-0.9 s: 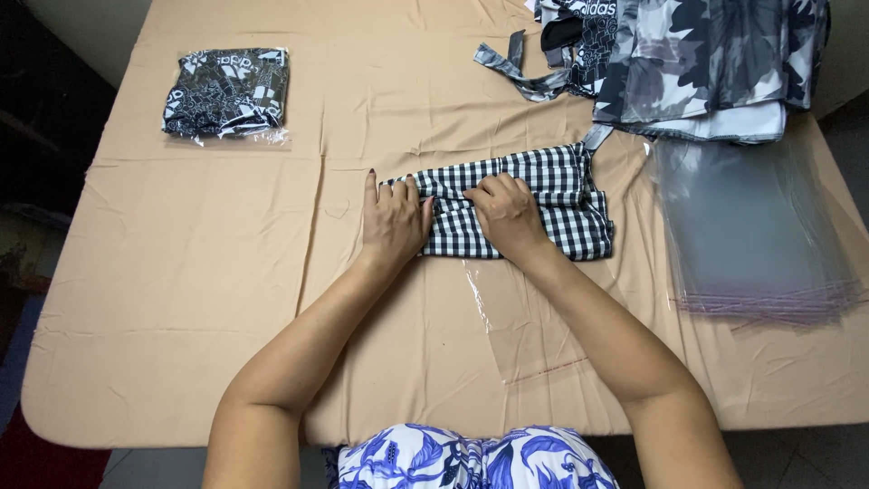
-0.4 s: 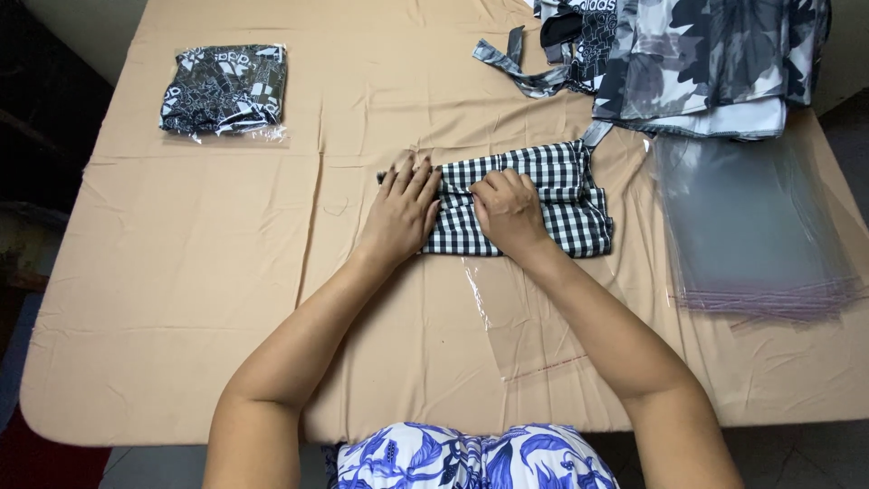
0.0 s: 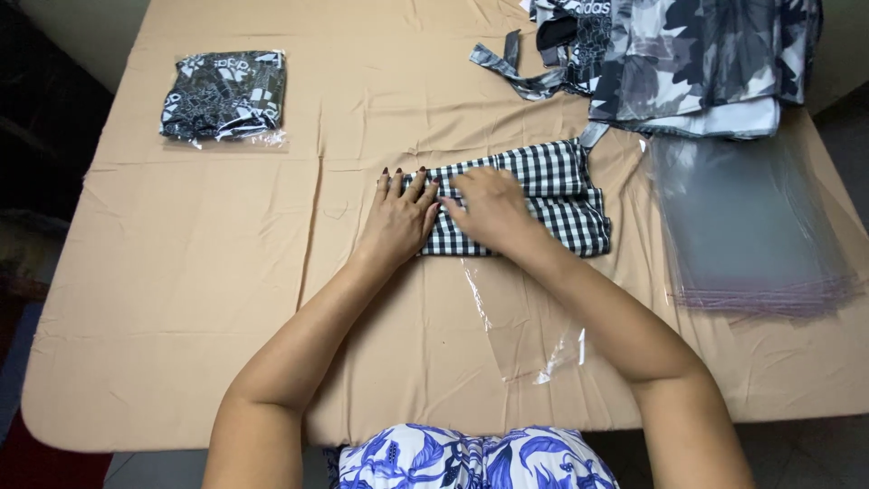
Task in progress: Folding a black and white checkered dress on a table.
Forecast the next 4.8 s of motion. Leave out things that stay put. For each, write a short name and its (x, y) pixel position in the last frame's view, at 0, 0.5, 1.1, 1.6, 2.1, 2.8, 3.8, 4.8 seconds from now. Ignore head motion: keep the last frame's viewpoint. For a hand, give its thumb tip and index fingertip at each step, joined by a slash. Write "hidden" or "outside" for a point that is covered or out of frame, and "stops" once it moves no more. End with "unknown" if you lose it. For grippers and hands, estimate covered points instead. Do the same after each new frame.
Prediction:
black and white checkered dress: (497, 202) (496, 202) (488, 205) (486, 206) (488, 206) (493, 205) (493, 203) (450, 200)
left hand: (437, 207)/(435, 185) (437, 206)/(436, 185) (433, 200)/(409, 173) (375, 195)/(388, 178) (374, 190)/(376, 185) (378, 199)/(373, 181) (404, 188)/(380, 180) (351, 167)/(343, 155)
right hand: (445, 201)/(449, 183) (451, 190)/(465, 162) (524, 179)/(538, 150) (524, 177)/(538, 149) (525, 178)/(539, 149) (476, 192)/(476, 163) (473, 194)/(474, 165) (460, 222)/(450, 191)

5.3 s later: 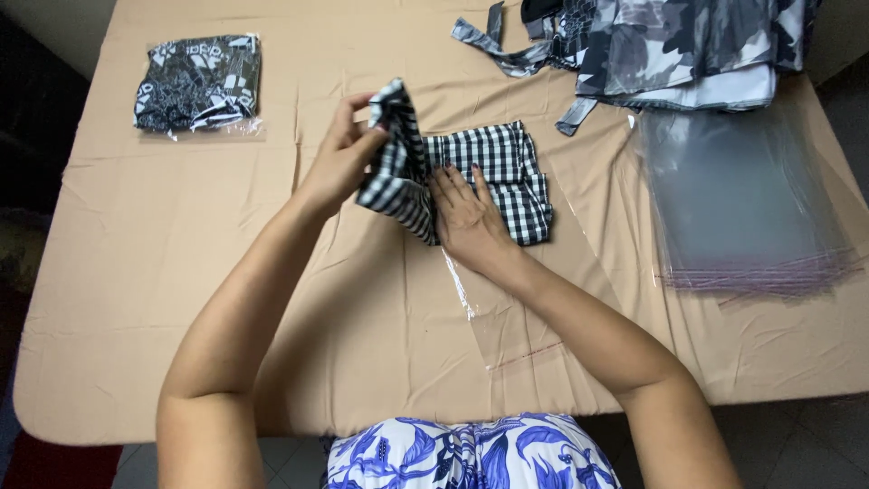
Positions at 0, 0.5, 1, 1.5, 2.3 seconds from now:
black and white checkered dress: (448, 174) (493, 178) (488, 175) (484, 173) (474, 184)
left hand: (383, 133)/(379, 98) (494, 134)/(495, 98) (452, 176)/(457, 140) (448, 174)/(454, 140) (469, 191)/(456, 148)
right hand: (442, 214)/(430, 181) (434, 218)/(429, 189) (433, 230)/(443, 216) (446, 236)/(465, 234) (460, 168)/(471, 132)

